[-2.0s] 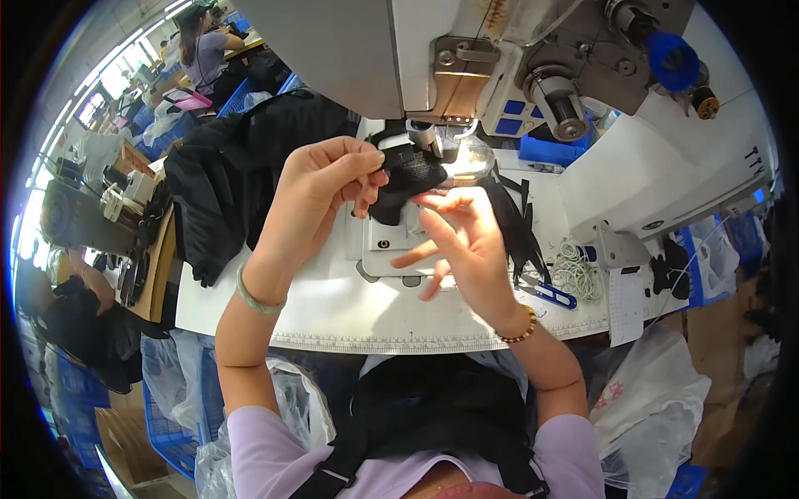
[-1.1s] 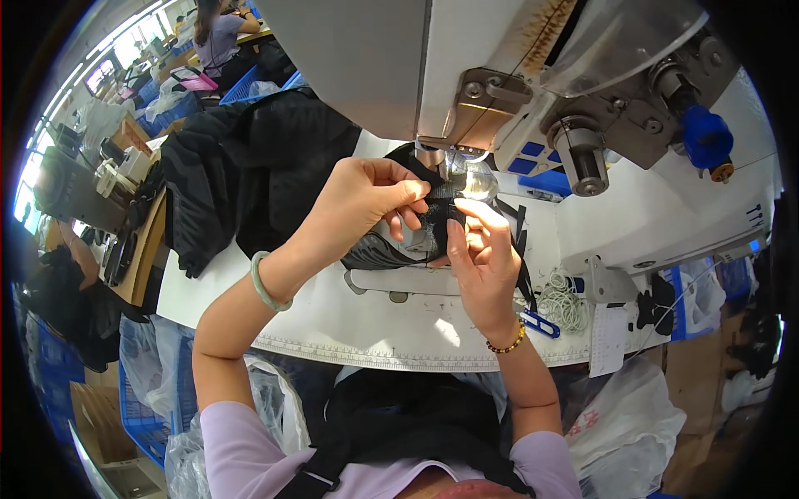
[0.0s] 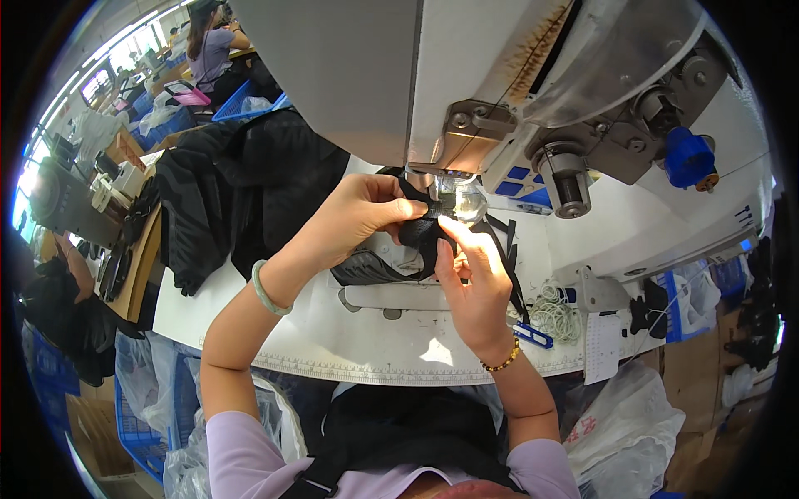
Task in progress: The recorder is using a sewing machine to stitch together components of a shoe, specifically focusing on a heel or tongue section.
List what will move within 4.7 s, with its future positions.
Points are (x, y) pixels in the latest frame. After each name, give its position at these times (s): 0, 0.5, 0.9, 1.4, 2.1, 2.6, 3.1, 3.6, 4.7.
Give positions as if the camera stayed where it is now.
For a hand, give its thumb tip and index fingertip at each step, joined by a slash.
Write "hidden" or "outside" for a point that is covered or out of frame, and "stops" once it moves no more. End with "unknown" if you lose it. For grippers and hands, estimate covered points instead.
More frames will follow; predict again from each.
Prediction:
black shoe upper: (399, 253) (403, 251) (398, 249) (410, 249) (409, 256) (401, 264) (270, 313) (264, 360) (235, 379)
black webbing strip: (432, 208) (436, 199) (430, 205) (421, 196) (429, 202) (375, 237) (311, 282) (304, 330) hidden
left hand: (418, 207)/(417, 204) (422, 193)/(425, 195) (418, 194)/(425, 197) (421, 180)/(425, 192) (412, 189)/(423, 191) (398, 241)/(387, 249) (291, 375)/(301, 372) (322, 336)/(331, 321) (233, 339)/(235, 297)
right hand: (440, 252)/(442, 221) (439, 250)/(445, 215) (438, 248)/(446, 212) (452, 241)/(472, 234) (452, 244)/(476, 240) (435, 260)/(454, 211) (332, 286)/(340, 276) (338, 336)/(310, 331) (351, 467)/(319, 452)

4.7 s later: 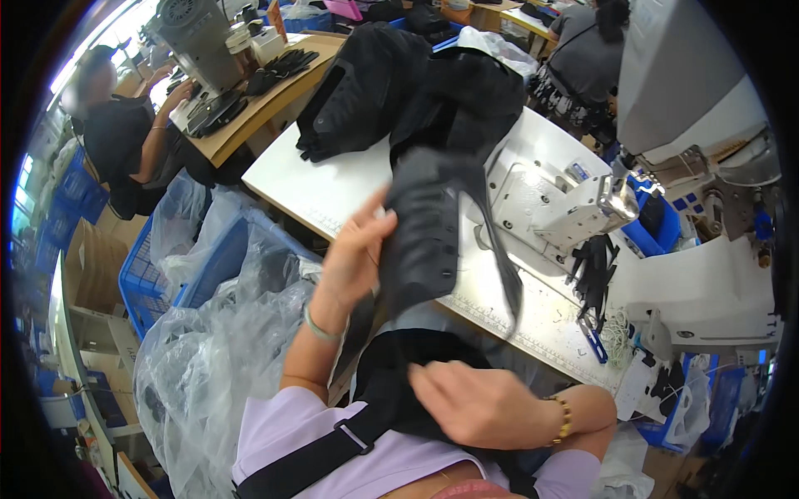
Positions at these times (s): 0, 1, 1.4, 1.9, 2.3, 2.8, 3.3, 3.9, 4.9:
black shoe upper: (431, 237) (389, 83) stops
black shoe upper: (459, 106) (459, 106) (514, 66) (569, 142) (583, 188) (586, 203) (585, 196) (599, 199) (599, 199)
black webbing strip: hidden hidden hidden hidden hidden (631, 253) (607, 262) (588, 272) (583, 285)
left hand: (382, 212)/(396, 179) (414, 48)/(409, 38) (511, 60)/(510, 62) (576, 153)/(579, 149) (588, 142)/(585, 151) (581, 144)/(582, 155) (536, 198)/(550, 189) (569, 274)/(567, 269) (556, 285)/(574, 272)
right hand: (442, 388)/(426, 359) (320, 188)/(322, 179) (463, 219)/(476, 184) (550, 225)/(558, 199) (580, 212)/(569, 222) (582, 234)/(574, 230) (604, 258)/(606, 270) (577, 289)/(587, 278) (575, 288)/(574, 283)

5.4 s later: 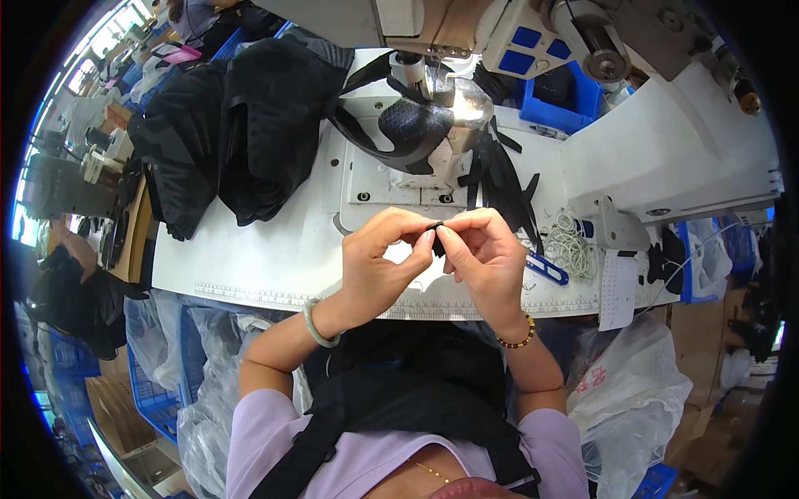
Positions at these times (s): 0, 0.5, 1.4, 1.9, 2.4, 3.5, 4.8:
black shoe upper: (402, 130) (402, 130) (402, 130) (407, 128) (402, 171) (390, 168) (390, 156)
black webbing strip: (437, 237) (430, 233) (426, 224) (379, 119) (425, 112) (428, 109) (425, 101)
left hand: (429, 237)/(432, 224) (421, 231)/(425, 222) (405, 222)/(407, 225) (367, 123)/(371, 132) (405, 112)/(401, 123) (415, 109)/(410, 122) (415, 100)/(425, 110)
right hand: (444, 235)/(450, 228) (438, 233)/(454, 217) (442, 241)/(444, 210) (438, 183)/(458, 170) (438, 157)/(464, 168) (430, 167)/(439, 125) (424, 167)/(443, 120)

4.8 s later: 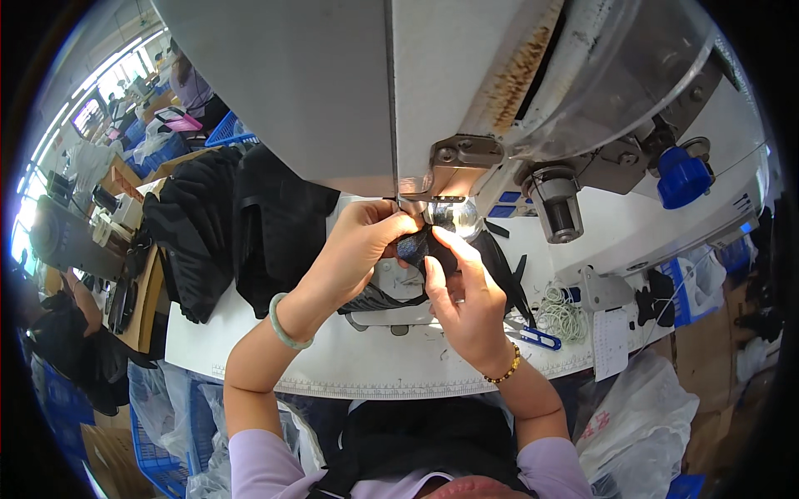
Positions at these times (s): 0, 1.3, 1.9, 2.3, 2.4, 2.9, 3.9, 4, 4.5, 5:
black shoe upper: (399, 272) (405, 273) (309, 361) (284, 370) (283, 374) (298, 375) (174, 296) (184, 274) (195, 245) (195, 245)
black webbing strip: (426, 226) (422, 218) (327, 323) (321, 338) (326, 347) (352, 385) hidden hidden hidden hidden
left hand: (415, 216)/(424, 223) (410, 206)/(418, 214) (315, 338)/(305, 318) (342, 376)/(359, 373) (329, 367)/(344, 359) (347, 362)/(348, 349) (157, 308)/(160, 303) (162, 286)/(167, 283) (196, 215)/(192, 218) (288, 240)/(259, 248)
right hand: (426, 272)/(440, 231) (445, 272)/(470, 256) (349, 333)/(349, 310) (334, 343)/(342, 326) (340, 351)/(343, 331) (383, 391)/(357, 394) (231, 369)/(222, 361) (214, 355)/(214, 349) (227, 337)/(216, 319) (351, 362)/(336, 351)

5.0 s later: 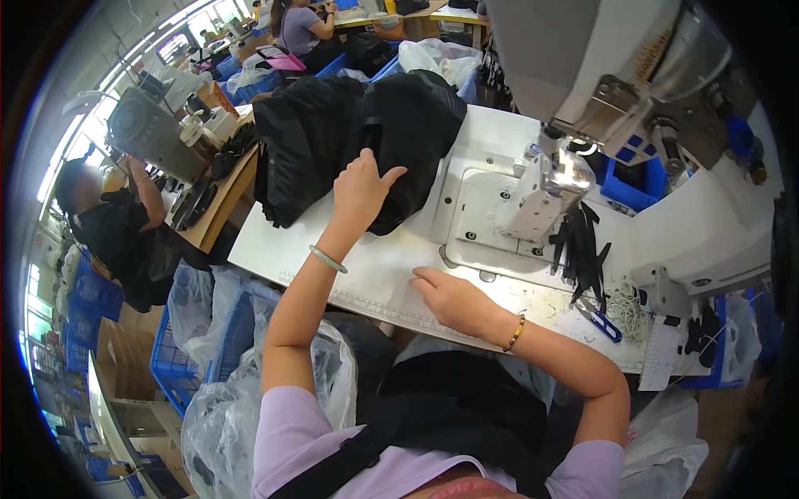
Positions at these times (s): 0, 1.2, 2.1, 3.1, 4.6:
black shoe upper: (406, 140) (456, 154) (533, 191) (523, 188) (523, 188)
black webbing strip: hidden hidden hidden (616, 229) (558, 271)
left hand: (401, 169)/(369, 169) (399, 140)/(411, 150) (529, 123)/(530, 144) (499, 235)/(510, 225) (552, 273)/(563, 257)
right hand: (429, 298)/(417, 284) (470, 254)/(460, 246) (553, 201)/(539, 215) (619, 224)/(617, 231) (565, 275)/(566, 268)

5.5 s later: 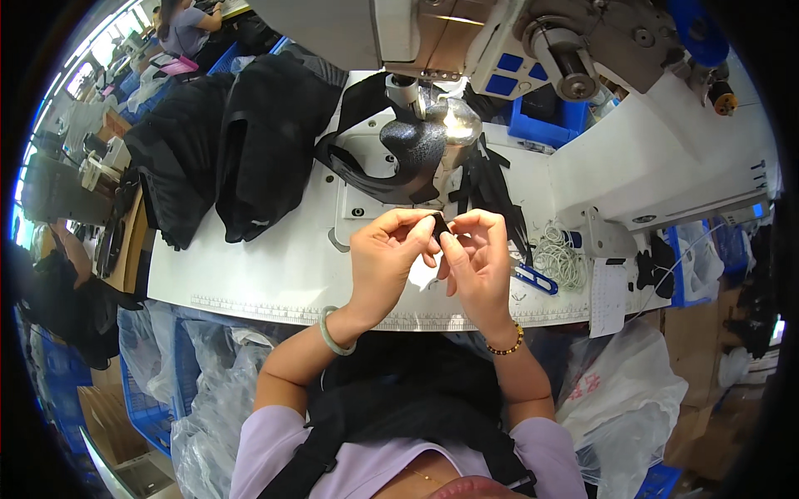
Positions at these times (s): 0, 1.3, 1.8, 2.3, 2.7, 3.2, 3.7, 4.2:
black shoe upper: (397, 152) (408, 156) (397, 193) (391, 194) (389, 193) (387, 188) (383, 181) (395, 181)
black webbing strip: (439, 227) (384, 138) (413, 130) (414, 126) (420, 129) (420, 127) (418, 131) (405, 120)
left hand: (430, 228)/(434, 220) (366, 140)/(374, 146) (397, 127)/(395, 136) (397, 120)/(397, 135) (401, 125)/(398, 137) (405, 115)/(411, 122) (403, 119)/(414, 116) (406, 100)/(410, 111)
right hand: (445, 240)/(461, 217) (444, 188)/(464, 186) (430, 177)/(451, 159) (427, 179)/(433, 137) (425, 184)/(429, 140) (424, 180)/(432, 135) (425, 179)/(429, 136) (426, 175)/(453, 155)

